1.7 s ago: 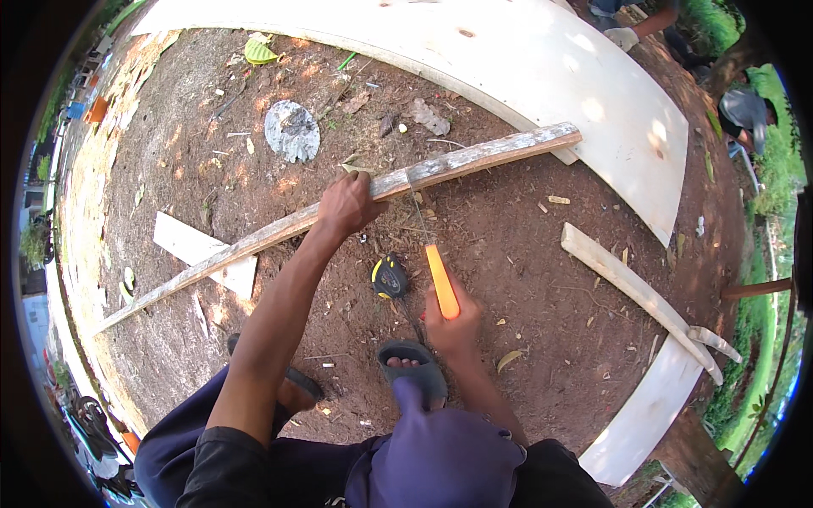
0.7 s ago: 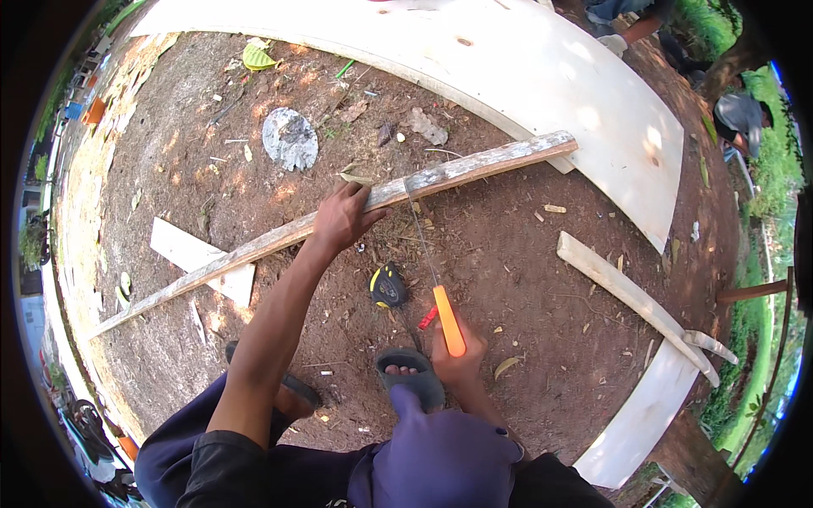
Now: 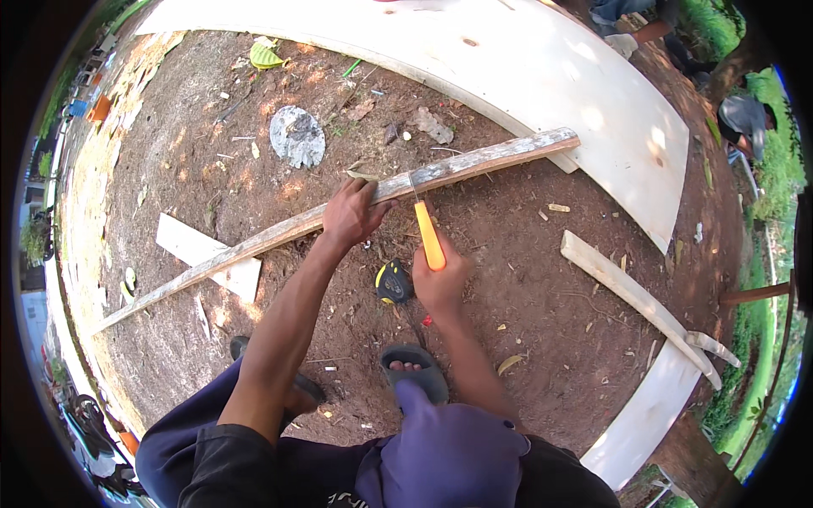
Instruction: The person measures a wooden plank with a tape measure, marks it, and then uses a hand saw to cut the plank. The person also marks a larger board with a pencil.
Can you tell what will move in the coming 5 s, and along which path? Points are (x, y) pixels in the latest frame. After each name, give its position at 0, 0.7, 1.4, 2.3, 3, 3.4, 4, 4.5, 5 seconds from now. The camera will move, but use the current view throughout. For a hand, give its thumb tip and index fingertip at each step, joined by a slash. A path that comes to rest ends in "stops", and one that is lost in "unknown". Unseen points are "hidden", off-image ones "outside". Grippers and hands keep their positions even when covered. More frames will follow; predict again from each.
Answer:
hand saw with orange handle and blue blade: (424, 216) (437, 285) (433, 267) (441, 251) (440, 263) (448, 279) (421, 203) (422, 211) (430, 241)
left hand: (391, 206)/(373, 190) (388, 203)/(369, 185) (389, 198)/(369, 183) (399, 209)/(379, 185) (407, 182)/(393, 189) (399, 187)/(380, 198) (387, 173)/(374, 196) stops
right hand: (426, 271)/(432, 247) (441, 322)/(448, 292) (436, 308)/(443, 280) (453, 327)/(458, 309) (454, 332)/(459, 313) (456, 330)/(459, 312) (431, 267)/(436, 244) (428, 256)/(430, 242) (433, 284)/(439, 254)

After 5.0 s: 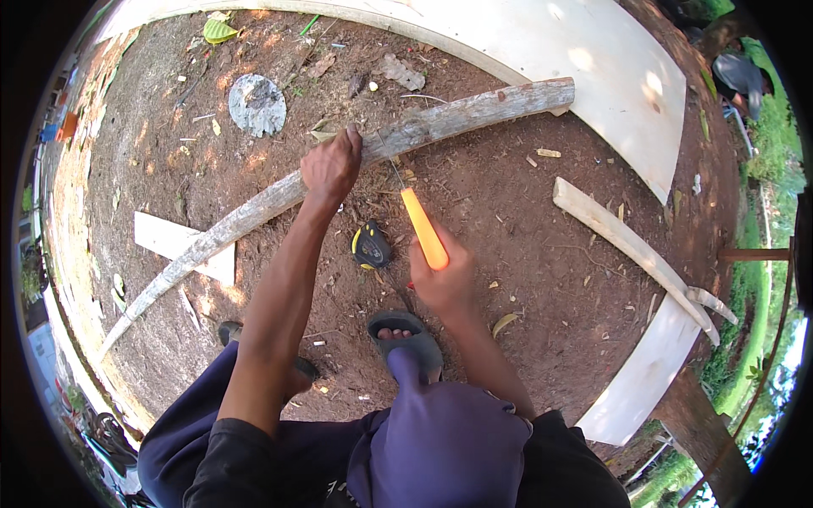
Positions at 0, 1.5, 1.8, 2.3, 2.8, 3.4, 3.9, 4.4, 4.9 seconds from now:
hand saw with orange handle and blue blade: (412, 203) (537, 261) (537, 261) (537, 261) (537, 261) (537, 261) (537, 261) (537, 261) (536, 249)
long weathered wooden plank: (254, 212) (247, 228) (269, 265) (267, 265) (246, 241) (236, 238) stops
short wooden plank offcut: hidden hidden hidden hidden (562, 192) (587, 211) (647, 253) (632, 232) (632, 232)
left hand: (357, 125)/(344, 153) (352, 138)/(338, 163) (368, 187)/(351, 217) (360, 189)/(345, 217) (355, 153)/(344, 180) (327, 122)/(306, 132) (223, 168)/(208, 157) (205, 249)/(190, 241) (243, 315)/(230, 313)
right hand: (419, 251)/(423, 216) (519, 255)/(553, 237) (606, 163)/(586, 156) (617, 169)/(602, 157) (659, 200)/(648, 178) (636, 258)/(625, 247) (676, 296)/(666, 288) (583, 250)/(578, 247) (526, 278)/(534, 275)

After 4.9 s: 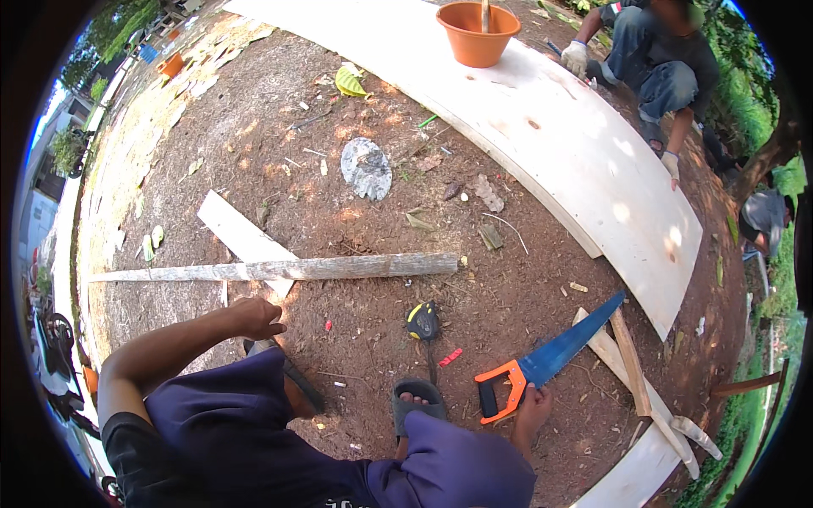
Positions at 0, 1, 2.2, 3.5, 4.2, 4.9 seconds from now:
hand saw with orange handle and blue blade: (549, 359) (385, 284) (393, 278) stops
left hand: (283, 330)/(269, 322) (279, 321)/(268, 315) (187, 378)/(197, 397) (59, 380)/(77, 374) (121, 399)/(134, 387) unknown
right hand: (532, 386)/(539, 386) (405, 323)/(407, 330) outside/(404, 489) outside outside outside

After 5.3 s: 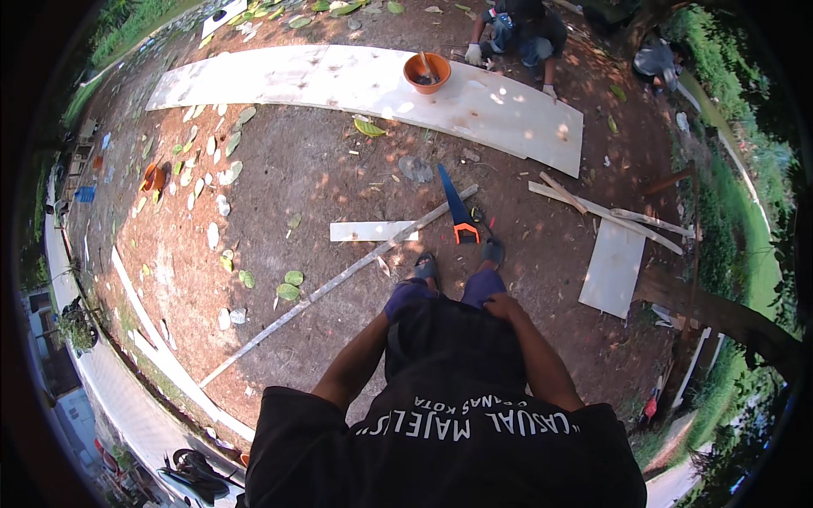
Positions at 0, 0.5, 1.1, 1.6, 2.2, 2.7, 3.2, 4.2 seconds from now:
small pencil: hidden hidden hidden hidden hidden (385, 239) (386, 140) (366, 112)
left hand: (436, 289)/(431, 294) (429, 289)/(426, 295) (408, 313)/(416, 308) (362, 315)/(374, 308) (376, 273)/(369, 263) (389, 247)/(382, 233) (346, 177)/(343, 181) (248, 115)/(250, 121)
right hand: (483, 305)/(488, 297) (483, 300)/(488, 294) (475, 286)/(481, 279) (481, 274)/(487, 266) (452, 251)/(451, 238) (397, 252)/(393, 243) (384, 148)/(387, 146) (366, 109)/(372, 111)

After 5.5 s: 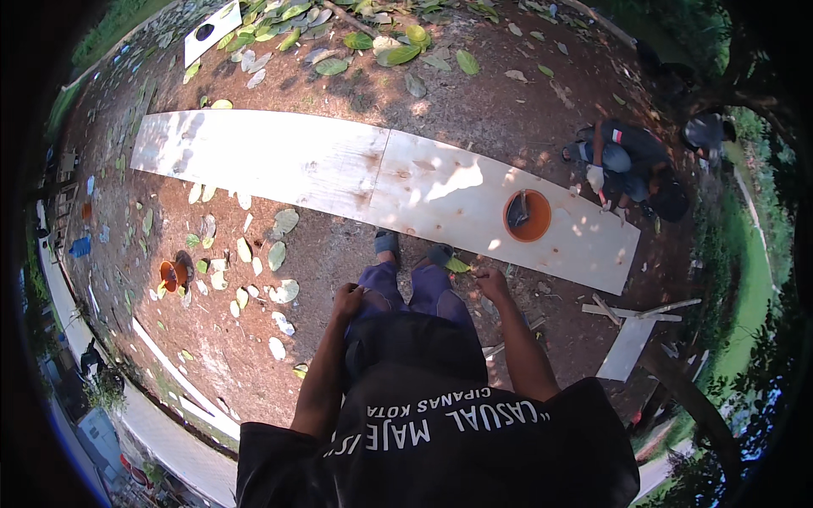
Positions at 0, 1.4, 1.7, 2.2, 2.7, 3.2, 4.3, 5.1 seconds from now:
small pencil: (479, 278) (449, 220) (455, 208) (457, 184) (455, 201) (473, 204) (490, 222) (492, 198)
left hand: (361, 286)/(359, 287) (384, 310)/(370, 301) (384, 312)/(368, 305) (382, 310)/(370, 300) stops
right hand: (476, 281)/(478, 276) (450, 216)/(451, 219) (455, 209)/(456, 211) (455, 186)/(457, 189) (454, 203)/(456, 205) (472, 205)/(474, 207) (490, 222)/(491, 226) (491, 199)/(493, 202)

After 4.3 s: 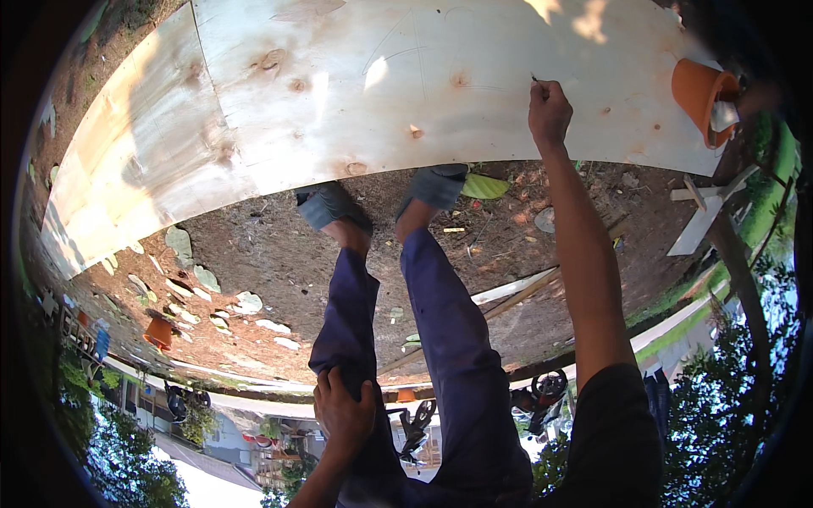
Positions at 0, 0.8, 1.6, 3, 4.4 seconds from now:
small pencil: (535, 80) (523, 24) (522, 107) hidden hidden
left hand: (367, 387)/(337, 371) (367, 389)/(335, 372) (360, 388)/(330, 373) (484, 449)/(486, 440) (590, 416)/(589, 413)
right hand: (535, 83)/(536, 88) (525, 28)/(528, 33) (523, 113)/(526, 116) (523, 486)/(526, 470) (580, 354)/(580, 350)

